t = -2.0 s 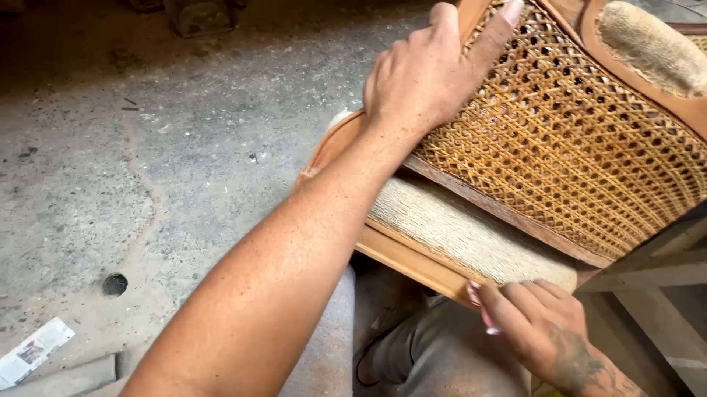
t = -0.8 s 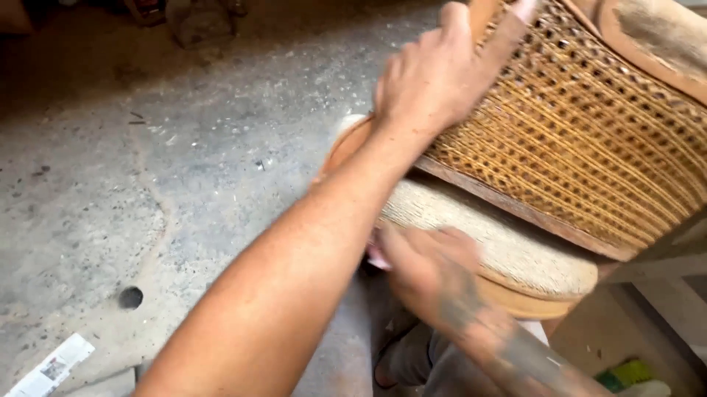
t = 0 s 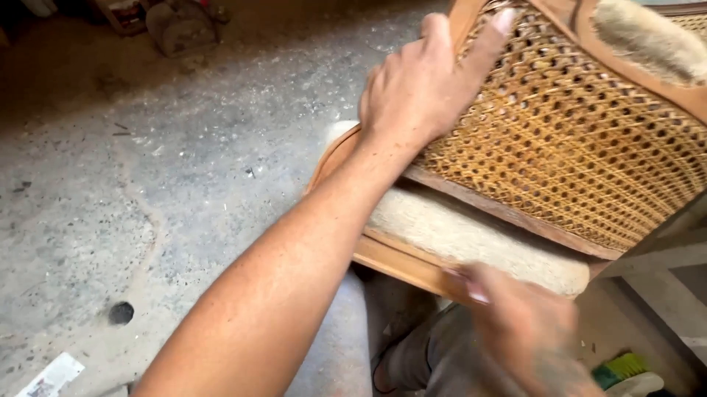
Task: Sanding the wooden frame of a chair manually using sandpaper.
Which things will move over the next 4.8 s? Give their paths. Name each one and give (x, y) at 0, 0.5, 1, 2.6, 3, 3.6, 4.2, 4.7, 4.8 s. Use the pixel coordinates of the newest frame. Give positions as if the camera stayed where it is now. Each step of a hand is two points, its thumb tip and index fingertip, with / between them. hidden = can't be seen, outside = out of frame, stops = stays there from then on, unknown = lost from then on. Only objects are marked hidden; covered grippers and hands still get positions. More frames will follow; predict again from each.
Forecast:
wooden armchair with cane panels: (536, 176) (537, 186) (549, 187) (444, 192) (373, 172) (348, 188) (417, 174) (433, 195) (415, 210)
folded pink sandpaper: (473, 287) (430, 268) (378, 244) (595, 371) (588, 337) (533, 274) (525, 257) (510, 275) (496, 268)
left hand: (497, 29)/(448, 54) (503, 27)/(444, 61) (508, 20)/(445, 56) (317, 77)/(279, 101) (171, 84)/(171, 116) (74, 189)/(109, 211) outside (447, 64)/(332, 94) (421, 81)/(305, 108)
right hand: (486, 298)/(468, 274) (420, 249)/(415, 236) (380, 246)/(397, 258) (587, 350)/(579, 355) (577, 313)/(567, 316) (535, 255)/(523, 251) (528, 246)/(520, 234) (515, 253)/(506, 254) (503, 251)/(490, 260)

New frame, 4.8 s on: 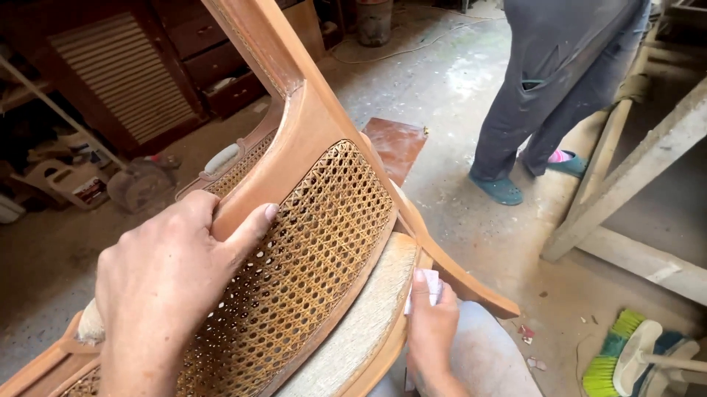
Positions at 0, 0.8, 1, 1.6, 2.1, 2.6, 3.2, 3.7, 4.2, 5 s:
wooden armchair with cane panels: (304, 281) (304, 303) (307, 300) (303, 298) stops
folded pink sandpaper: (425, 290) (428, 295) (421, 303) (417, 321) (430, 289) (427, 297) (433, 262) (428, 289) (433, 262) (421, 298)
left hand: (271, 208)/(211, 248) (258, 234)/(206, 286) (250, 239)/(200, 279) (246, 242)/(195, 270) (243, 243)/(189, 272) (241, 245)/(193, 273) (241, 249)/(195, 277) (239, 249)/(198, 275) (245, 246)/(193, 278) (251, 241)/(198, 279)
right hand: (421, 275)/(421, 285) (422, 284)/(423, 288) (413, 287)/(415, 304) (412, 298)/(415, 298) (416, 278)/(421, 280) (419, 278)/(424, 278) (422, 252)/(424, 259) (418, 266)/(421, 280) (423, 254)/(425, 267) (412, 281)/(416, 297)

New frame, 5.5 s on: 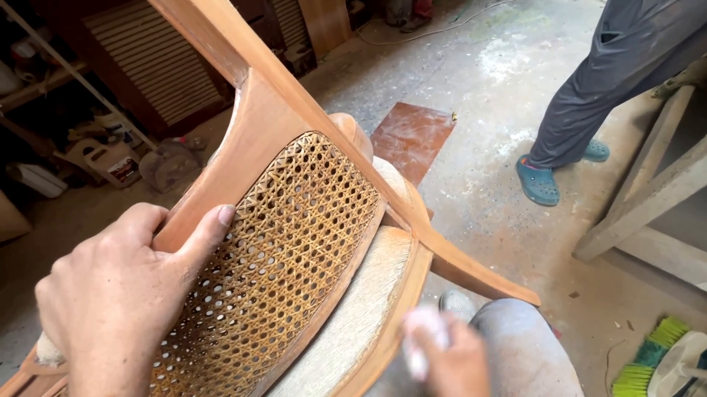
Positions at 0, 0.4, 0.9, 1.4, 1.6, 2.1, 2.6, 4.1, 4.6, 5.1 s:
wooden armchair with cane panels: (287, 270) (285, 273) (286, 275) (289, 273) (278, 274) (215, 201) (209, 195) stops
folded pink sandpaper: (423, 340) (379, 374) (370, 383) (370, 384) (445, 308) (335, 235) (332, 206) (243, 306) (257, 295) (269, 259)
left hand: (224, 210)/(178, 244) (225, 206)/(174, 240) (225, 201)/(175, 238) (227, 199)/(178, 233) (218, 179)/(170, 244) (160, 82)/(129, 132) (159, 71)/(127, 114) stops
right hand: (401, 322)/(406, 327) (382, 343)/(384, 361) (364, 362)/(364, 375) (363, 367)/(369, 377) (438, 313)/(440, 300) (342, 245)/(335, 228) (332, 223)/(326, 207) (254, 316)/(243, 302) (271, 306)/(259, 295) (275, 275)/(260, 271)

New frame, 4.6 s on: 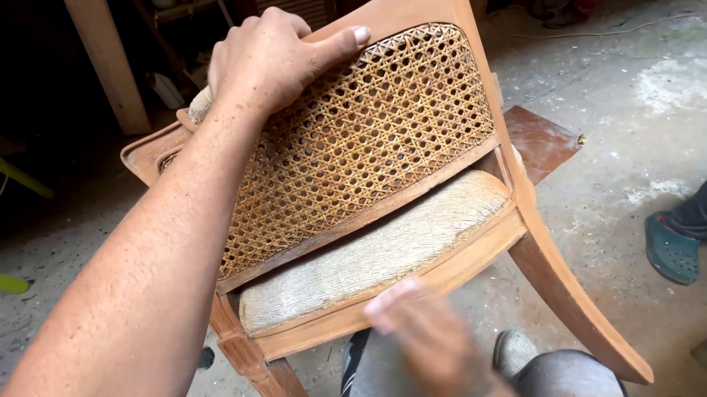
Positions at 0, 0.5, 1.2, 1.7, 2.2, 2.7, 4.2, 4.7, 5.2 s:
wooden armchair with cane panels: (365, 182) (366, 181) (356, 184) (358, 185) (356, 185) (361, 187) hidden (360, 184) (352, 193)
folded pink sandpaper: (387, 305) (425, 280) (526, 233) (466, 299) (497, 270) (429, 324) (484, 292) (433, 314) (417, 323)
left hand: (368, 28)/(309, 74) (369, 29)/(308, 75) (368, 32)/(306, 75) (362, 33)/(301, 76) (360, 34)/(305, 62) (359, 35)/(307, 41) unknown
right hand: (402, 325)/(388, 306) (433, 303)/(408, 288) (516, 237)/(497, 227) (454, 290)/(461, 271) (465, 278)/(461, 265) (420, 302)/(423, 296) (463, 283)/(464, 273) (435, 318)/(432, 301) (429, 327)/(419, 316)

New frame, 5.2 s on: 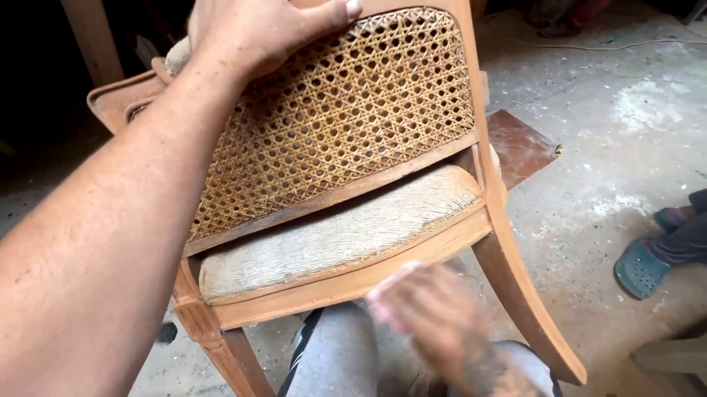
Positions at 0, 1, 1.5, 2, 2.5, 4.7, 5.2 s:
wooden armchair with cane panels: (337, 165) hidden hidden (347, 150) (341, 158) hidden hidden
folded pink sandpaper: (384, 298) (423, 281) (431, 274) (470, 254) (420, 280) (348, 317) (348, 315)
right hand: (395, 303)/(387, 292) (419, 271)/(426, 263) (425, 282)/(418, 274) (478, 242)/(467, 235) (428, 296)/(413, 284) (366, 320)/(354, 301) (373, 319)/(353, 307)

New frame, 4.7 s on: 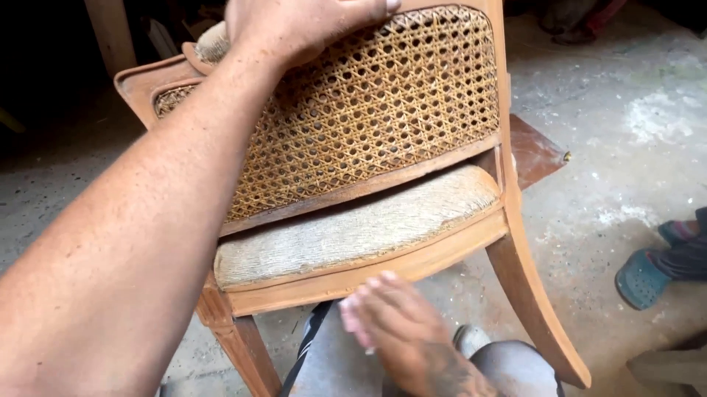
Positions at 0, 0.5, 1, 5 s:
folded pink sandpaper: (356, 319) (356, 316) (329, 347) hidden
right hand: (374, 322)/(362, 302) (381, 321)/(361, 308) (352, 345)/(326, 328) unknown

